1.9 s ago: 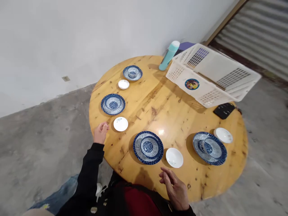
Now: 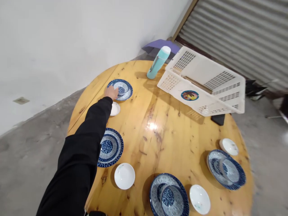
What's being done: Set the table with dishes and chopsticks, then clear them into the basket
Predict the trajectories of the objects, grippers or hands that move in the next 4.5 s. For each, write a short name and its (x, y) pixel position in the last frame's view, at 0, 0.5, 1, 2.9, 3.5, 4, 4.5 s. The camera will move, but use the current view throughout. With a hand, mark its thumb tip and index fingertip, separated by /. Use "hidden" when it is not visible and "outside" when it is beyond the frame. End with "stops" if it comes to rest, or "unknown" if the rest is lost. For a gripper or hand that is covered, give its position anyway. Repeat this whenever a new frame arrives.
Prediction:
blue patterned bowl: (120, 89) (121, 102) (110, 147) outside (189, 202) (181, 197) (180, 197)
left hand: (119, 88)/(119, 93) (110, 101)/(112, 106) (98, 145)/(100, 139) (173, 209)/(170, 198) (177, 193)/(173, 178) (170, 192)/(167, 174) (175, 189)/(169, 182)

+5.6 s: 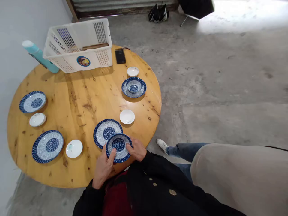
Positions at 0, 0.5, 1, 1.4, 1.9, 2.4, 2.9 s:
blue patterned bowl: (119, 147) (129, 153) (121, 161) (125, 147) (145, 91) (136, 80) (134, 84)
left hand: (114, 149)/(113, 145) (121, 154)/(123, 149) (110, 165)/(115, 156) (115, 150)/(118, 145) (140, 93)/(137, 95) (131, 83)/(130, 84) (131, 87)/(124, 86)
right hand: (126, 144)/(122, 140) (137, 150)/(135, 150) (128, 158)/(126, 158) (132, 143)/(129, 144) (150, 88)/(148, 91) (140, 78)/(139, 80) (139, 81)/(137, 80)

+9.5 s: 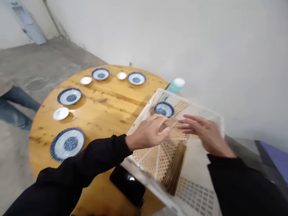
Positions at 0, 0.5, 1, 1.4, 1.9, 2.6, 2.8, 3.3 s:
left hand: (169, 132)/(170, 126) (62, 215)/(72, 211) outside (13, 198)/(27, 193) (30, 137)/(40, 137) (40, 97)/(46, 101) (42, 92)/(50, 96) (62, 79)/(68, 83)
right hand: (182, 118)/(181, 118) outside outside (24, 204)/(33, 199) (28, 155)/(36, 155) (23, 116)/(34, 122) (26, 112)/(38, 117) (45, 98)/(53, 104)

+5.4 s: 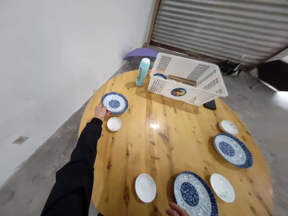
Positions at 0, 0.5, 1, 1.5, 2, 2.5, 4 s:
blue patterned plate: (114, 103) (116, 103) (117, 103) (117, 100) (130, 102) (202, 201) (193, 192)
left hand: (107, 108)/(108, 109) (108, 108)/(108, 111) (108, 106)/(106, 110) (111, 106)/(111, 106) (126, 114)/(124, 113) (189, 196)/(183, 192) (183, 188)/(175, 184)

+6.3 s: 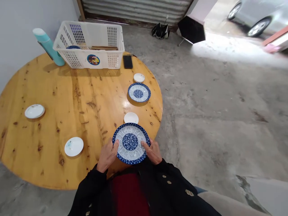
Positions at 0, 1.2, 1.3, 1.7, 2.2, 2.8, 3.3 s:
blue patterned plate: (130, 143) (144, 90) (143, 90) (142, 92) (140, 92) (138, 93) (138, 94)
right hand: (143, 141)/(142, 142) (151, 84)/(150, 87) (150, 85)/(150, 87) (147, 86)/(147, 88) (146, 86)/(145, 88) (145, 88)/(142, 87) (144, 88)/(143, 88)

